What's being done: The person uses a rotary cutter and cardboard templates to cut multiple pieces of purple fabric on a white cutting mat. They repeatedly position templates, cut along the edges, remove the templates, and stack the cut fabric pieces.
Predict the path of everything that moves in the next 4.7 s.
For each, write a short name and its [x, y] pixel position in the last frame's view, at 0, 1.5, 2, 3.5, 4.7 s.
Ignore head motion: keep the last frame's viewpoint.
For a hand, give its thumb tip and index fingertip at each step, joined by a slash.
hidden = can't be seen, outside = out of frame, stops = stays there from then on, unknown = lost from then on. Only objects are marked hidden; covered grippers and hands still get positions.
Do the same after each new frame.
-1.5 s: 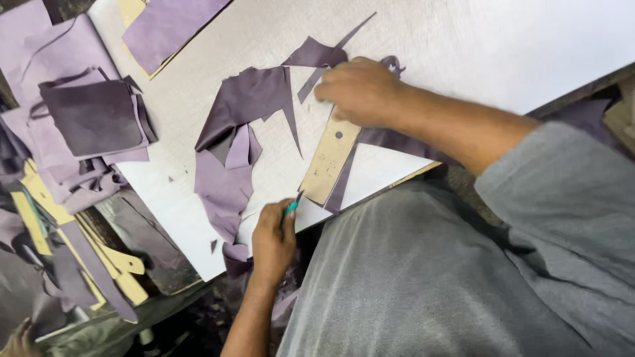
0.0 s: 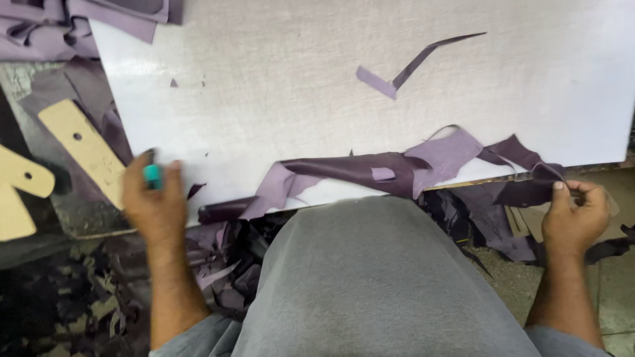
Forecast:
teal cutter knife: [152, 174] [292, 154] [259, 187] [337, 142] [298, 158]
large irregular purple leather piece with hole: [372, 171] [475, 108] [413, 117] [447, 119] [441, 120]
left hand: [175, 161]/[151, 150] [281, 137]/[276, 151] [263, 197]/[257, 163] [346, 142]/[341, 117] [315, 158]/[306, 135]
right hand: [560, 179]/[570, 182] [579, 88]/[590, 64] [427, 179]/[417, 120] [540, 115]/[528, 99] [468, 154]/[490, 109]

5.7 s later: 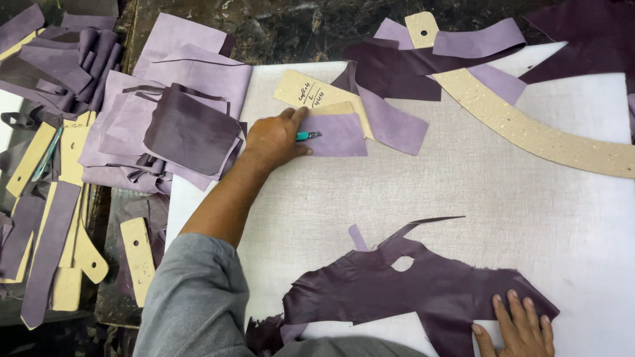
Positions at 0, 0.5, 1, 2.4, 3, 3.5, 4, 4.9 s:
teal cutter knife: [306, 136] [222, 183] [267, 196] [291, 290] stops
short lilac leather rectangle: [327, 136] [250, 196] [239, 201] [234, 203] stops
small yellow rectangular cardboard template: [332, 111] [254, 199] [258, 180] [252, 203] stops
long dark purple leather strip: [382, 114] [382, 114] [375, 102] [443, 217] [439, 225] stops
dark purple leather strip: [397, 79] [397, 79] [397, 79] [397, 79] [382, 69] [376, 267] [440, 257] [425, 187]
left hand: [312, 157]/[306, 108] [238, 193]/[218, 163] [274, 199]/[257, 173] [317, 194]/[318, 184] [346, 44]/[342, 48] [363, 246]/[348, 242] [369, 257]/[370, 247] [336, 186]/[340, 168]
right hand: [468, 315]/[495, 284] [478, 291]/[496, 269] [395, 142]/[405, 128] [527, 220]/[505, 213] [507, 244]/[512, 221] [379, 276]/[372, 256] [505, 255]/[506, 236] [504, 179]/[515, 161]

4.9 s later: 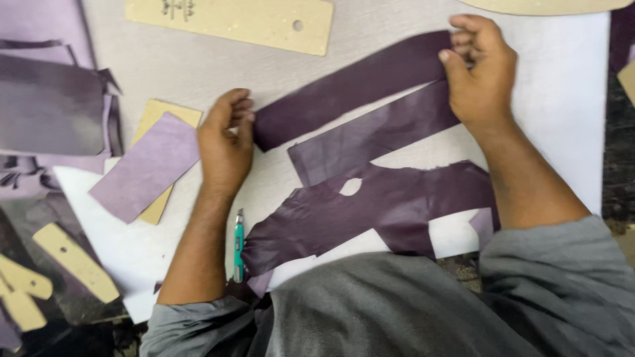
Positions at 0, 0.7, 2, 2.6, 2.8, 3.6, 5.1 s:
dark purple leather strip: [349, 87] [329, 90] stops
dark purple leather strip with lilac back: outside outside outside [367, 158] [388, 170] [419, 148] [336, 164]
left hand: [248, 116]/[243, 92] [296, 152]/[291, 138] [271, 196]/[261, 182] [313, 186]/[304, 161] [318, 186]/[318, 169] [325, 186]/[322, 168] [254, 186]/[237, 165]
right hand: [443, 49]/[452, 19] outside outside [445, 197]/[446, 115] [481, 166]/[492, 123] [504, 96]/[510, 96] [434, 130]/[435, 126]

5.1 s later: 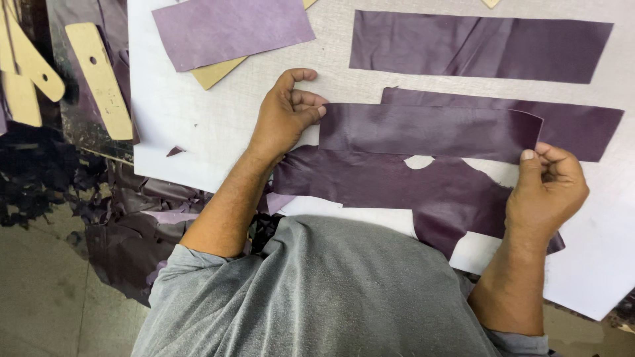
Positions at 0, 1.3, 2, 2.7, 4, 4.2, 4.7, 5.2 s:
teal cutter knife: [275, 157] [275, 157] [275, 157] [275, 155] [189, 178] [261, 200] [286, 180] [279, 198]
dark purple leather strip with lilac back: [429, 132] [502, 45] [421, 96] stops
long rectangular cardboard template with handwriting: outside outside outside outside [349, 194] [344, 223] [359, 187] [373, 179]
left hand: [319, 108]/[314, 77] [367, 11]/outside [172, 87]/[144, 69] [279, 173]/[271, 155] [218, 166]/[211, 156] [281, 203]/[284, 193] [297, 179]/[290, 161] [287, 198]/[295, 174]
right hand: [525, 154]/[529, 150] [591, 96]/[633, 75] [496, 237]/[501, 239] [584, 148]/[626, 127] unknown

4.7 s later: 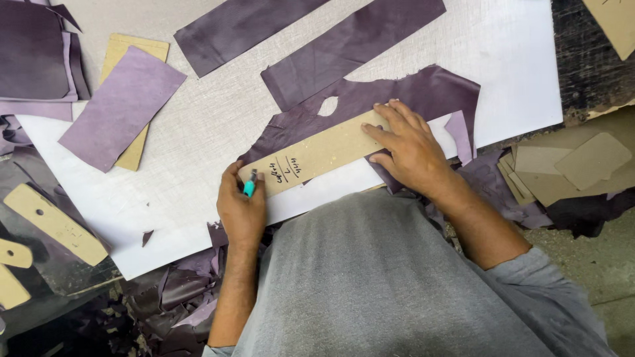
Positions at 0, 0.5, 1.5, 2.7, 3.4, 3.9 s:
teal cutter knife: [250, 185] [257, 205] [255, 201] [319, 239] [230, 225] [256, 197]
large irregular purple leather piece with hole: [347, 114] [347, 114] [347, 114] [347, 114] [363, 112] [360, 113]
long rectangular cardboard template with handwriting: [316, 155] [321, 138] [317, 142] [339, 127] [302, 144] [313, 140]
left hand: [257, 177]/[242, 167] [263, 201]/[254, 176] [264, 198]/[242, 169] [336, 235]/[330, 203] [224, 226]/[219, 227] [243, 199]/[235, 179]
right hand: [374, 156]/[365, 127] [371, 142]/[362, 115] [354, 150]/[366, 112] [370, 131]/[373, 97] [319, 194]/[299, 156] [314, 198]/[296, 168]

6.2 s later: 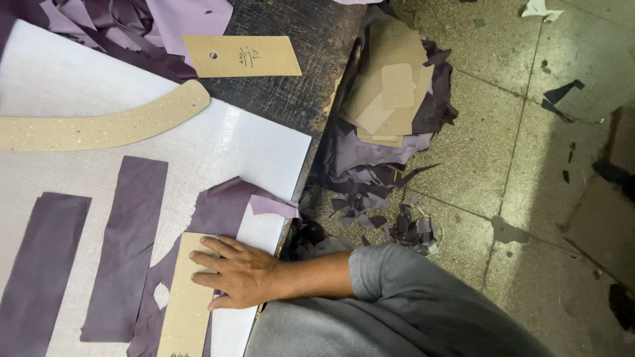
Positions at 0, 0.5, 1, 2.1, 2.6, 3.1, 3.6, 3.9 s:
teal cutter knife: hidden [161, 281] [161, 241] [207, 318] outside stops
large irregular purple leather piece with hole: [193, 258] [193, 258] [193, 258] [214, 256] [219, 247] [210, 229] [212, 230] [214, 225]
long rectangular cardboard template with handwriting: [190, 302] [190, 302] [190, 302] [196, 276] [190, 323] [192, 319] [192, 314] [192, 314]
right hand: [210, 309]/[194, 277] [215, 304]/[196, 273] [213, 303]/[195, 271] [243, 181]/[222, 144] [278, 188]/[277, 171] [256, 103]/[233, 94] [247, 215]/[211, 196] [241, 191]/[203, 168]

